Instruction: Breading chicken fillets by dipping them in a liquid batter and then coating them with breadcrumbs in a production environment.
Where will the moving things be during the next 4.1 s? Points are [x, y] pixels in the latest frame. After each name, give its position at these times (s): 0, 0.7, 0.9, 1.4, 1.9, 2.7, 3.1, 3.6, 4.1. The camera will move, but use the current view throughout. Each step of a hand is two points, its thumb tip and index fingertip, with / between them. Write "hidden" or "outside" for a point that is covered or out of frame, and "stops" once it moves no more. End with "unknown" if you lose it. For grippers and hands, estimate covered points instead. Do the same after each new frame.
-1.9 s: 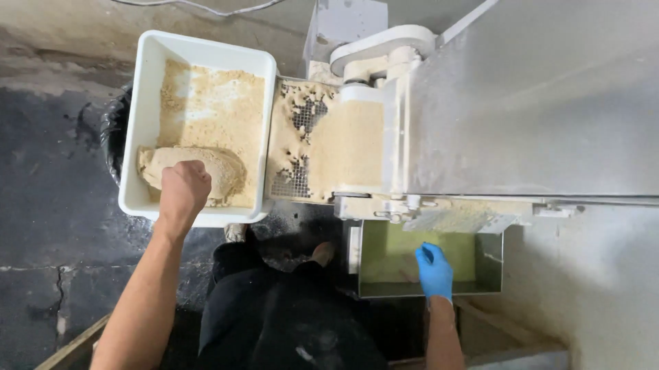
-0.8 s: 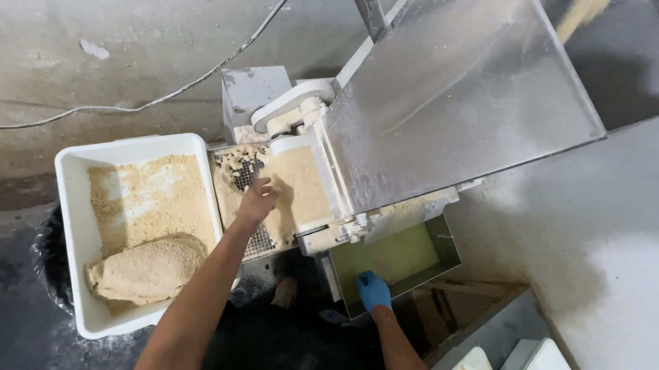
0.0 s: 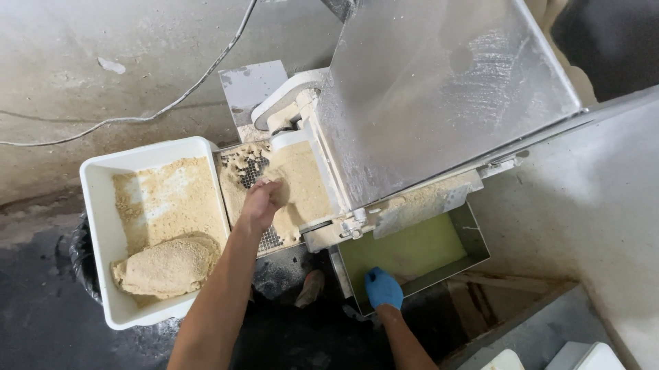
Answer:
stack of breaded chicken fillets: [167, 265] [167, 265] [167, 265] [167, 265] [160, 267] [150, 269] [159, 253] [187, 241] [400, 335]
breaded chicken fillet: [276, 187] [153, 222] [127, 261] hidden hidden hidden hidden hidden hidden
left hand: [279, 181]/[279, 180] [132, 225]/[136, 224] [152, 261]/[154, 256] [135, 280]/[123, 286] [92, 282]/[128, 285] [50, 286]/[117, 268] [41, 259]/[123, 256] unknown
right hand: [370, 276]/[370, 283] [363, 272]/[364, 272] [327, 285]/[330, 290] [174, 268]/[180, 250] [122, 254]/[162, 246] [141, 285]/[157, 252] [160, 271]/[164, 242] [202, 247]/[206, 227] outside/[420, 338]

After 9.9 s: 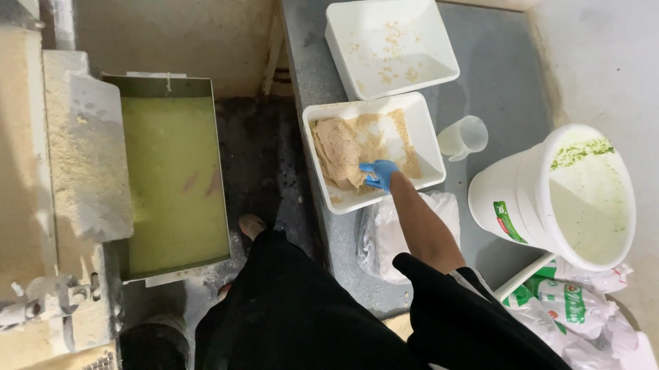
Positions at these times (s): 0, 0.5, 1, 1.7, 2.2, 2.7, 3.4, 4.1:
long breaded chicken fillet: hidden hidden hidden [362, 140] [356, 116] [349, 111] [268, 88] [186, 156]
right hand: [357, 167]/[373, 161] [346, 156]/[353, 137] [349, 156]/[352, 134] [373, 128]/[376, 122] [368, 112]/[369, 101] [367, 97]/[364, 84] [277, 82]/[272, 67] [181, 132]/[186, 129]

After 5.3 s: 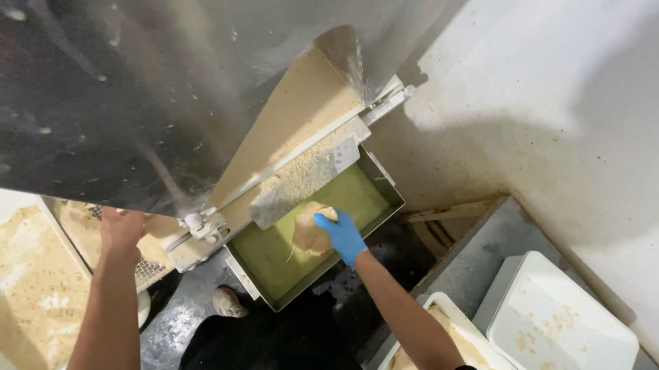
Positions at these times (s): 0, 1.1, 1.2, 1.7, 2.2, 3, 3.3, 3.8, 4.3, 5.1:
long breaded chicken fillet: [313, 228] hidden hidden hidden hidden hidden hidden [119, 225] [62, 210] [291, 126]
oval breaded chicken fillet: hidden [65, 200] [71, 205] [198, 270] [296, 114] hidden hidden hidden hidden hidden
left hand: [135, 216]/[116, 210] [59, 220]/[70, 205] [48, 215]/[58, 196] [178, 273]/[187, 268] [280, 132]/[291, 120] [148, 203]/[128, 205] [134, 205]/[130, 211] [115, 228]/[116, 232] [35, 245]/[33, 233] [275, 145]/[287, 131]
right hand: [317, 215]/[314, 215] [303, 235]/[300, 225] [298, 232]/[295, 221] [318, 225]/[316, 216] [317, 231]/[316, 226] [322, 230]/[323, 234] [323, 228]/[324, 231] [324, 227]/[327, 233] [320, 229]/[322, 232] [317, 228]/[320, 232]

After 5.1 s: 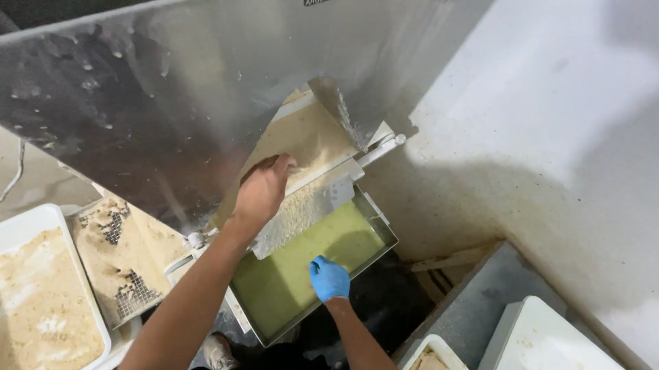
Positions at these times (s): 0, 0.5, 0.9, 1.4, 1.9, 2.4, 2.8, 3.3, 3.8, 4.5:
long breaded chicken fillet: [292, 164] hidden hidden hidden hidden hidden hidden hidden [143, 261] [84, 234]
oval breaded chicken fillet: hidden hidden hidden [123, 231] outside [74, 352] [43, 359] stops
left hand: [278, 180]/[288, 169] [161, 261]/[156, 272] [131, 237]/[142, 239] [101, 242]/[99, 243] outside outside [126, 264]/[113, 257] [158, 235]/[139, 241] [139, 253]/[144, 249] [60, 243]/[52, 234]

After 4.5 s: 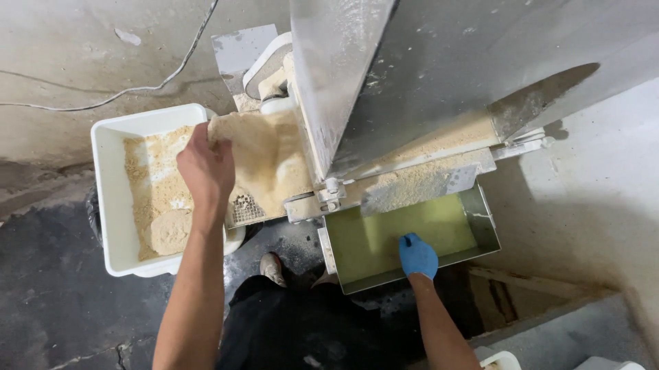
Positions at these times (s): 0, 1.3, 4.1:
long breaded chicken fillet: [245, 142] [171, 223] [171, 223]
left hand: [222, 142]/[217, 132] [236, 213]/[240, 206] [235, 171]/[242, 167]
right hand: [404, 239]/[405, 248] [425, 258]/[430, 256] outside

